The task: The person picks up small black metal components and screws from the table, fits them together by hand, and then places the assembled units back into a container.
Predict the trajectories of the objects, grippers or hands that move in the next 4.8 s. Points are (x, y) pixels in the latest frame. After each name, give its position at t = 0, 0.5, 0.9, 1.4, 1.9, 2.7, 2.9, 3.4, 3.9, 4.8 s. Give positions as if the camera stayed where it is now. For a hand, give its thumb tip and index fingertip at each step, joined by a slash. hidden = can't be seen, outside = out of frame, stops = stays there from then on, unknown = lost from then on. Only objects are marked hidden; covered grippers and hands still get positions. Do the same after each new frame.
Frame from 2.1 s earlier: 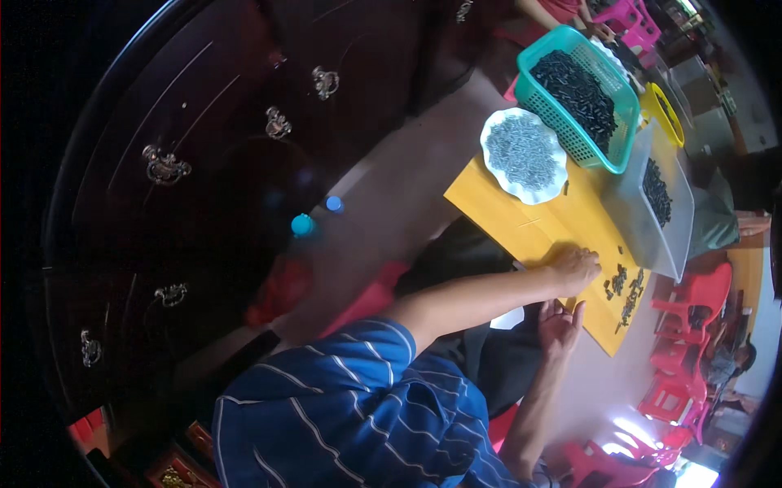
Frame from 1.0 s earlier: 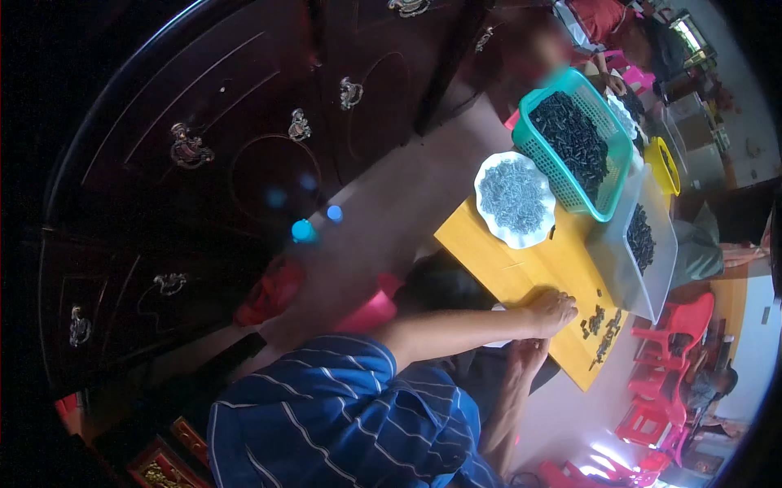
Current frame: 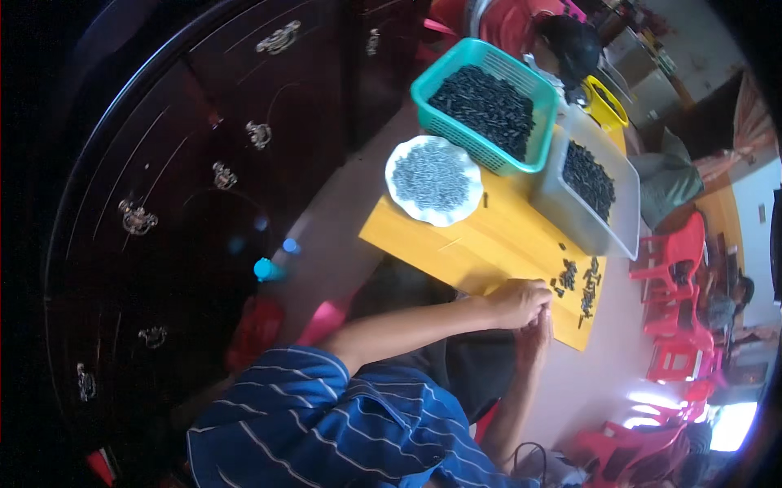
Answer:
small black cylindrical cap: hidden hidden (560, 322) (557, 324) (555, 321) (550, 316) stops
left hand: (536, 311)/(538, 306) (535, 300)/(546, 292) (532, 269)/(538, 263) (439, 185)/(448, 167) (431, 184)/(436, 174) (521, 222)/(522, 220) (547, 248)/(549, 245) (551, 259)/(554, 256) (542, 240)/(547, 234) (515, 231)/(516, 229)
right hand: (547, 304)/(535, 297) (538, 310)/(532, 310) (564, 327)/(562, 318) (561, 328)/(561, 321) (560, 326)/(559, 319) (557, 323)/(555, 315) (555, 322)/(554, 316) stops

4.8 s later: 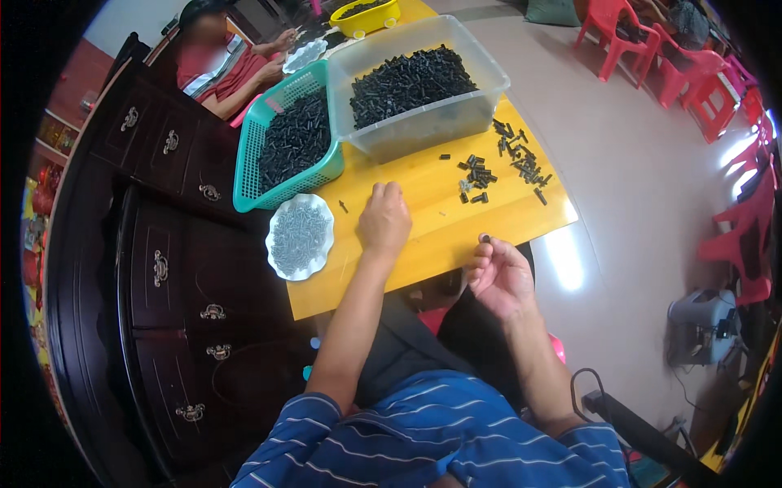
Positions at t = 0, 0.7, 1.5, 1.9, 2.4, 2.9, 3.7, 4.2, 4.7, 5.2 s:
small black cylindrical cap: (485, 238) (490, 238) (486, 237) (487, 236) (488, 236) (485, 237) (480, 235) (467, 245) stops
left hand: (400, 194)/(399, 191) (474, 188)/(449, 150) (439, 187)/(435, 181) (458, 153)/(458, 149) (464, 160)/(467, 154) (435, 180)/(445, 156) (436, 206)/(435, 203) (453, 239)/(459, 233) (448, 245)/(452, 241) (446, 244)/(449, 235)
right hand: (498, 237)/(486, 233) (502, 237)/(491, 234) (499, 237)/(490, 234) (499, 236)/(491, 232) (499, 235)/(492, 232) (497, 235)/(489, 233) (492, 236)/(483, 232) (475, 243)/(470, 236) (474, 244)/(472, 238) (472, 245)/(465, 239)

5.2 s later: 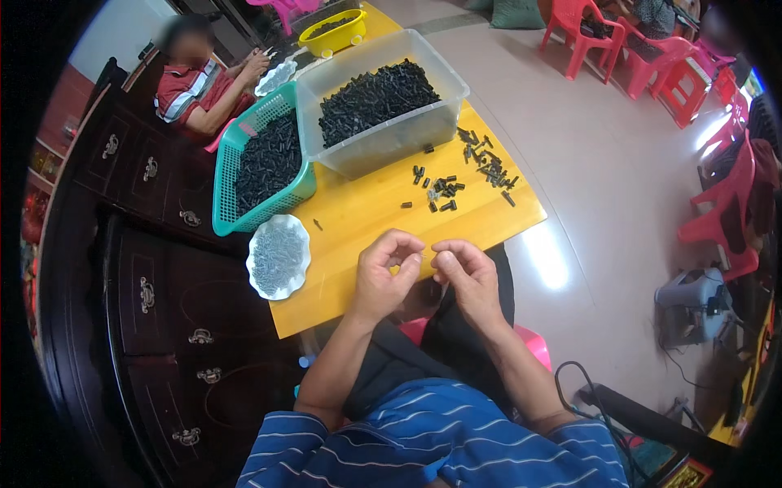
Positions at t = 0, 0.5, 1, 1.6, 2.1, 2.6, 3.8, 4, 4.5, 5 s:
thin black pin: hidden hidden hidden hidden hidden hidden (420, 242) (425, 250) (423, 256) (421, 261)
left hand: (416, 254)/(418, 246) (416, 251)/(415, 238) (419, 251)/(418, 240) (421, 226)/(421, 216) (447, 189)/(448, 185) (446, 189)/(444, 185) (418, 247)/(415, 236) (420, 255)/(418, 243) (421, 262)/(421, 255) (421, 265)/(422, 247)

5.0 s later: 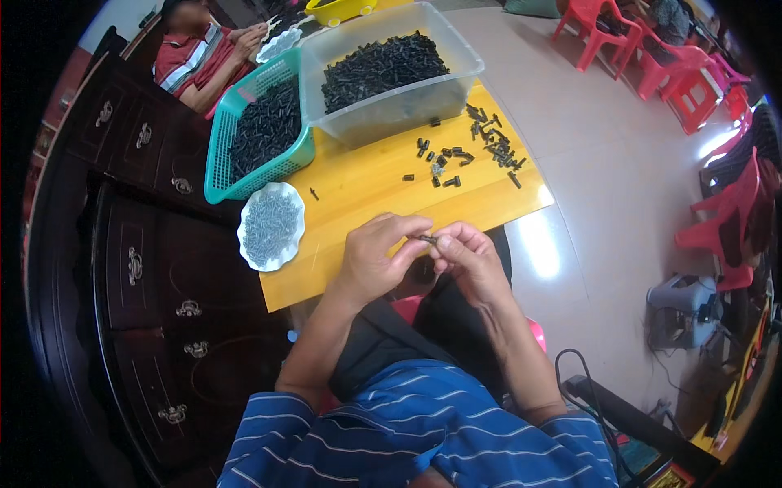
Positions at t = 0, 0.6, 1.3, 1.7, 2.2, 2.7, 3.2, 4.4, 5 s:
left hand: (422, 240)/(425, 221) (424, 252)/(440, 242) (430, 251)/(431, 207) (430, 242)/(435, 219) (431, 248)/(434, 232) (412, 256)/(417, 242) (332, 171)/(333, 154) (415, 173)/(423, 165) (429, 164)/(434, 155)
right hand: (443, 236)/(437, 235) (444, 242)/(439, 245) (441, 231)/(428, 230) (449, 228)/(432, 232) (449, 233)/(425, 240) (426, 247)/(415, 261) (419, 250)/(414, 258) (453, 221)/(452, 224) (453, 220)/(450, 221)

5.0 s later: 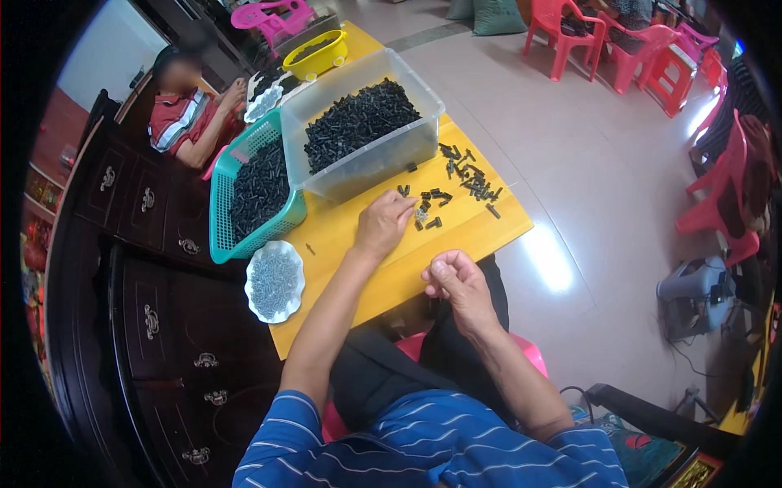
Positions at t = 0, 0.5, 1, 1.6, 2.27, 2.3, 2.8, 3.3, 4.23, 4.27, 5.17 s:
left hand: (412, 208)/(415, 199) (410, 211)/(408, 204) (403, 210)/(402, 206) (376, 216)/(379, 212) (413, 264)/(418, 262) (412, 264)/(417, 261) (417, 251)/(419, 245) (442, 201)/(440, 202) (404, 272)/(408, 262) (405, 273)/(408, 263) (411, 283)/(417, 249)
right hand: (435, 261)/(433, 262) (434, 264)/(431, 264) (432, 264)/(431, 265) (435, 265)/(428, 263) (430, 270)/(425, 265) (430, 270)/(425, 265) (435, 266)/(430, 261) (438, 260)/(433, 256) (426, 272)/(422, 268) (426, 272)/(422, 269) (424, 275)/(415, 272)

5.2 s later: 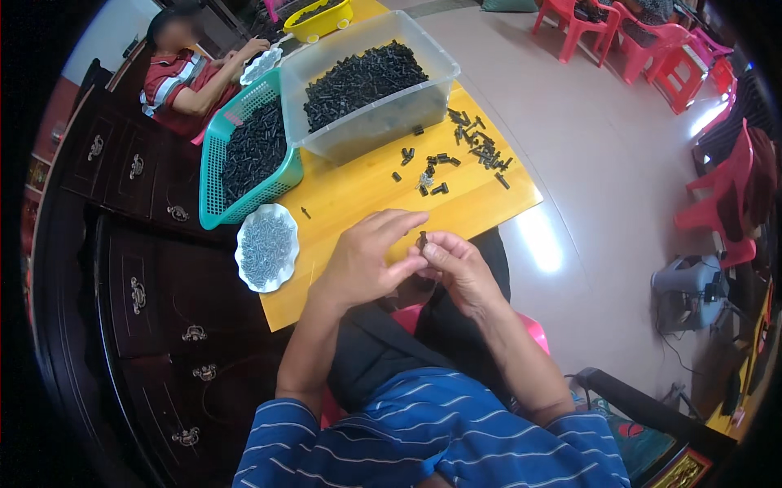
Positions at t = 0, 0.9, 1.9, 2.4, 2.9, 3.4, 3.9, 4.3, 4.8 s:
small black cylindrical cap: (396, 177) (396, 177) (396, 177) hidden hidden hidden (452, 247) (456, 234) (449, 231)
left hand: (415, 251)/(424, 214) (427, 257)/(432, 236) (330, 201)/(330, 191) (395, 184)/(396, 174) (424, 250)/(420, 236) (394, 211)/(392, 202) (417, 192)/(412, 185) (421, 184)/(417, 181) (403, 199)/(405, 197)
right hand: (429, 243)/(419, 240) (436, 246)/(420, 246) (413, 264)/(412, 276) (421, 252)/(417, 258) (433, 240)/(431, 245) (439, 238)/(433, 244) (452, 233)/(446, 231) (459, 221)/(449, 223) (453, 226)/(449, 222)

